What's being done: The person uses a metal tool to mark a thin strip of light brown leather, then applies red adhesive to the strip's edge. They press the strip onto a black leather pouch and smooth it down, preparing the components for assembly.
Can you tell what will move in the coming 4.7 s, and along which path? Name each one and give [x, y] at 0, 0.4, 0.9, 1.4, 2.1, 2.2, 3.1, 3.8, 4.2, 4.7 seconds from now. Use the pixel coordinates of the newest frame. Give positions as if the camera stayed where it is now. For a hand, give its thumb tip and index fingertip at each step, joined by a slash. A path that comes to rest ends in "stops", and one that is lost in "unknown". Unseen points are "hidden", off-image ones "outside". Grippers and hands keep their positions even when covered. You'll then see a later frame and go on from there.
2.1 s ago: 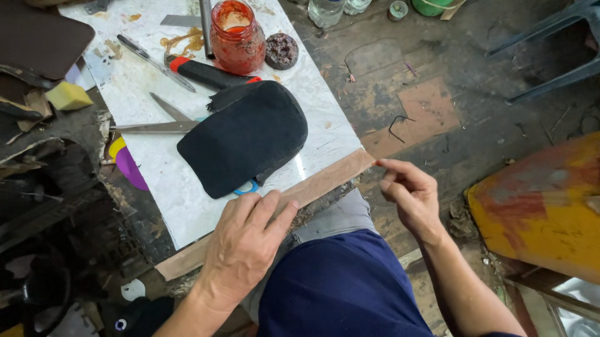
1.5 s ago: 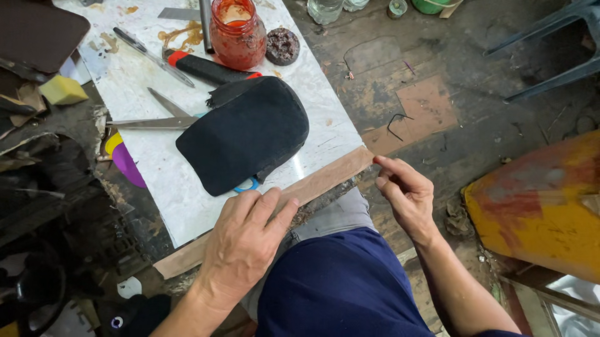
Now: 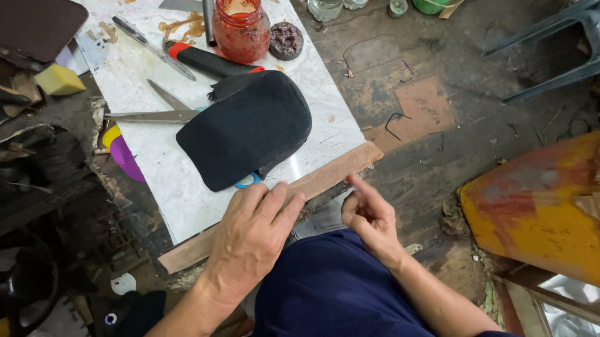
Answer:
light brown leather strip: [286, 197] [285, 198] [284, 196] [285, 196] [323, 177] [322, 176] [318, 180] [319, 178] stops
left hand: [288, 207]/[301, 193] [288, 209]/[301, 194] [288, 207]/[300, 194] [290, 206]/[301, 191] [332, 176]/[335, 171] [332, 177]/[334, 171] [324, 183]/[330, 172] stops
right hand: [348, 214]/[356, 173] [348, 207]/[368, 163] [339, 208]/[360, 167] [328, 223]/[335, 189] [352, 197]/[378, 152] [344, 203]/[367, 160] [354, 193]/[368, 162] [352, 195]/[361, 166] [343, 200]/[349, 172] [368, 182]/[378, 156]

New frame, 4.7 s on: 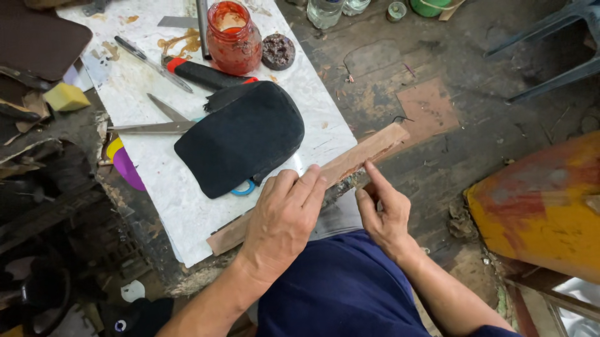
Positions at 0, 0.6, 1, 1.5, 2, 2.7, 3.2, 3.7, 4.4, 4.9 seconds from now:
light brown leather strip: [315, 183] [312, 185] [314, 183] [334, 175] [302, 194] [292, 198] [310, 191] stops
left hand: [317, 188]/[322, 177] [316, 189]/[322, 178] [319, 190]/[322, 178] [332, 184]/[338, 178] [265, 225]/[269, 215] [273, 216]/[276, 210] [289, 216]/[287, 208] [285, 219]/[285, 208] stops
right hand: [364, 187]/[372, 160] [357, 192]/[360, 169] [344, 202]/[342, 184] [267, 47]/[239, 20] [256, 63]/[235, 35] [319, 79]/[307, 53] [380, 206]/[389, 158] [363, 204]/[373, 162] [367, 193]/[373, 160] [348, 204]/[354, 175]

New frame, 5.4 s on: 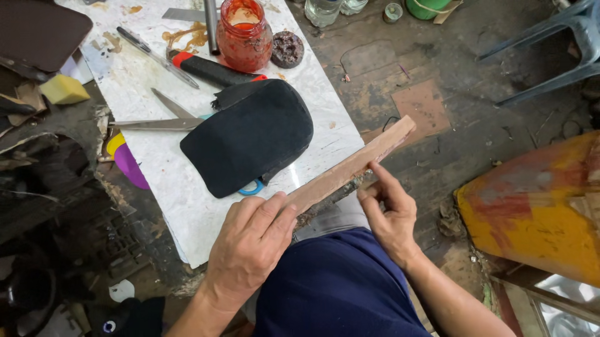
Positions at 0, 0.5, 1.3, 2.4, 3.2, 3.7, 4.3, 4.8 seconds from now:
light brown leather strip: [317, 190] [316, 190] [312, 191] [316, 191] [330, 175] [324, 179] [332, 177] [334, 178]
left hand: [295, 214]/[293, 207] [295, 213]/[293, 206] [294, 215]/[291, 207] [302, 206]/[300, 201] [317, 190]/[317, 193] [309, 201]/[311, 194] [316, 197]/[317, 190] [317, 199]/[318, 191]
right hand: [360, 193]/[370, 165] [343, 207]/[349, 179] [345, 200]/[349, 179] [372, 184]/[365, 175] [266, 74]/[246, 35] [262, 23]/outside [380, 194]/[377, 169] [361, 194]/[359, 175]

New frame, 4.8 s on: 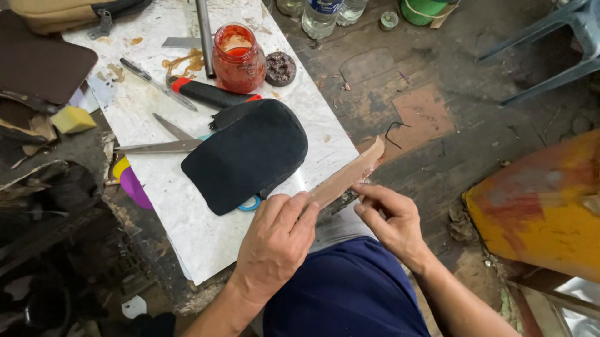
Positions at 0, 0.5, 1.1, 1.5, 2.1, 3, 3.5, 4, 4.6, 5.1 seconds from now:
left hand: [315, 211]/[315, 203] [314, 210]/[315, 203] [314, 211]/[313, 204] [314, 212]/[313, 204] [315, 208]/[315, 204] [315, 204]/[316, 204] [319, 208]/[320, 207] [322, 204]/[328, 195] [324, 203]/[328, 195] [321, 203]/[333, 188]
right hand: [360, 204]/[357, 184] [351, 207]/[349, 187] [348, 206]/[348, 187] [372, 183]/[375, 165] [368, 180]/[364, 170] [243, 36]/[217, 13] [297, 103]/[289, 87] [368, 217]/[368, 179] [359, 207]/[364, 178] [338, 218]/[338, 198]

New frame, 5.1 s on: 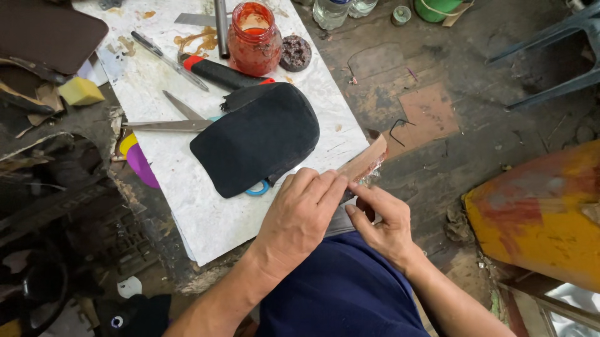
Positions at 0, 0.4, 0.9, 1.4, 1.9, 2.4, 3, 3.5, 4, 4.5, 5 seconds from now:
light brown leather strip: [352, 168] [355, 166] [354, 166] [357, 166] [356, 168] [356, 165] [271, 207] [287, 194] [297, 192] stops
left hand: [333, 188]/[346, 174] [323, 199]/[349, 167] [322, 201]/[348, 168] [322, 201]/[348, 169] [319, 203]/[347, 168] [319, 202]/[342, 170] [247, 250]/[258, 246] [336, 172]/[338, 166] [327, 176]/[326, 182] stops
right hand: [346, 206]/[348, 185] [341, 210]/[339, 195] [341, 210]/[340, 195] [348, 201]/[351, 187] [405, 162]/[420, 131] [405, 137]/[383, 102] [311, 185]/[292, 165] [410, 165]/[411, 149] [380, 193]/[397, 150] [374, 192]/[390, 149] [378, 188]/[385, 148]

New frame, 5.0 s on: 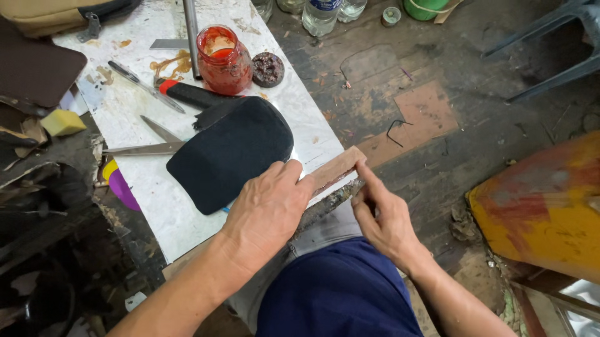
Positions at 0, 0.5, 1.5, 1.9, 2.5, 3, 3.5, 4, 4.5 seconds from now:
light brown leather strip: [269, 206] [268, 206] [269, 211] [266, 213] [265, 212] [265, 212] [265, 213] stops
right hand: [357, 198]/[360, 158] [365, 188]/[360, 158] [359, 195]/[355, 170] [359, 195]/[353, 175] [355, 198]/[348, 181] [366, 204]/[363, 173] [325, 232]/[337, 181] [328, 222]/[338, 182] [340, 215]/[333, 186]

